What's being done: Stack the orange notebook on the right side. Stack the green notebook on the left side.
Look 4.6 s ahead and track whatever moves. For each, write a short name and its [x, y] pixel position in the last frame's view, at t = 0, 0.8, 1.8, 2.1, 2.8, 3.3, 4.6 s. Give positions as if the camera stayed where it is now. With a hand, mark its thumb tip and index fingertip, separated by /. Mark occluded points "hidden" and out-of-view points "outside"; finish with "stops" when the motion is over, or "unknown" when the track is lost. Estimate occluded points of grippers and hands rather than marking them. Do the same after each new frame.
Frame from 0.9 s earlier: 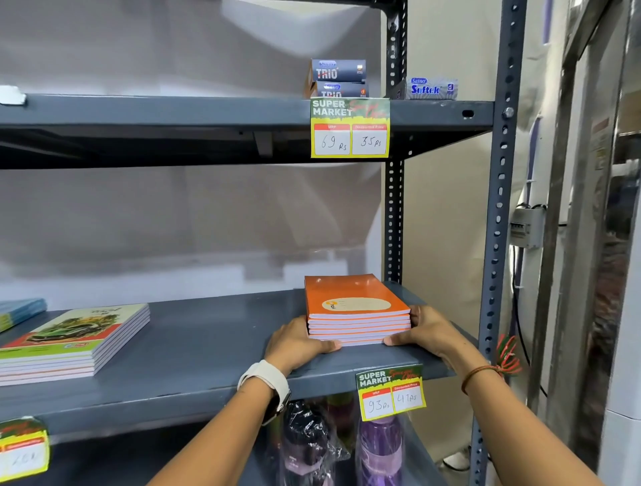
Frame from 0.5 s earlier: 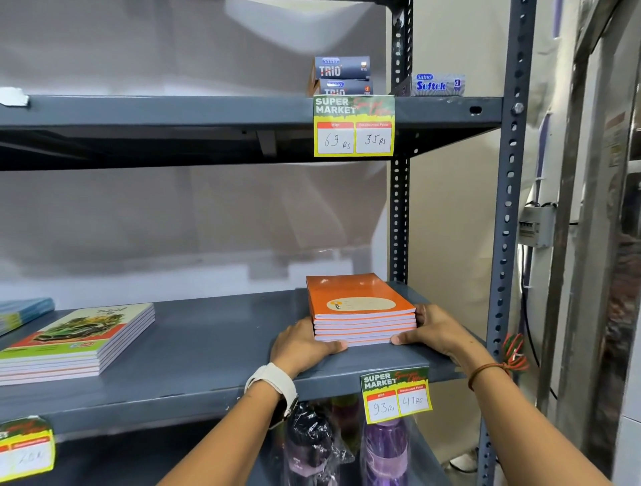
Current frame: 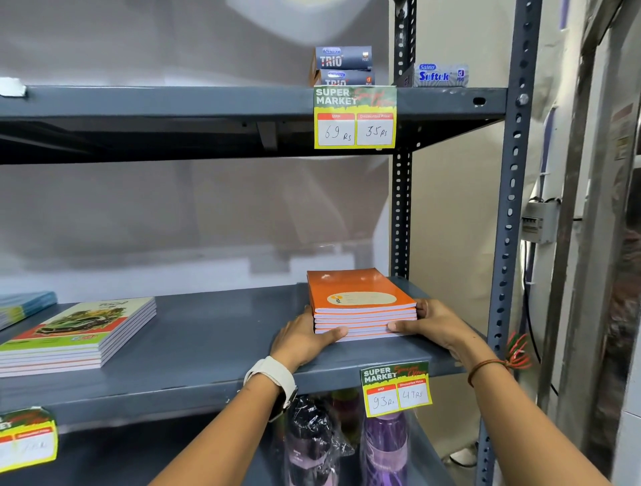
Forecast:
left hand: [348, 327]/[331, 312] [341, 308]/[317, 290] [333, 298]/[320, 292] [301, 274]/[292, 272] [75, 249]/[83, 253] [33, 299]/[53, 306] [95, 267]/[104, 278]
right hand: [385, 330]/[388, 317] [389, 297]/[391, 292] [381, 298]/[393, 296] [355, 278]/[377, 260] [141, 259]/[170, 261] [97, 286]/[131, 304] [182, 261]/[203, 273]

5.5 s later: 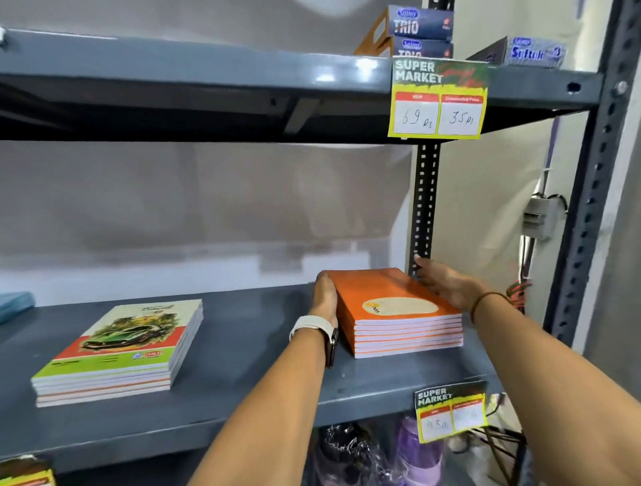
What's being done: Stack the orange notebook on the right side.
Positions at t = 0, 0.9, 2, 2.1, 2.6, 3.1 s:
stack of orange notebooks: [395, 311] [393, 313] [283, 328] [280, 329] [276, 329] [273, 328]
left hand: [325, 272]/[345, 278] [340, 291]/[345, 287] [231, 298]/[234, 294] [225, 302]/[227, 296] [213, 304]/[223, 302] [212, 303]/[216, 310]
right hand: [413, 254]/[411, 275] [411, 271]/[405, 291] [300, 284]/[297, 314] [295, 284]/[292, 315] [290, 285]/[287, 315] [289, 287]/[287, 315]

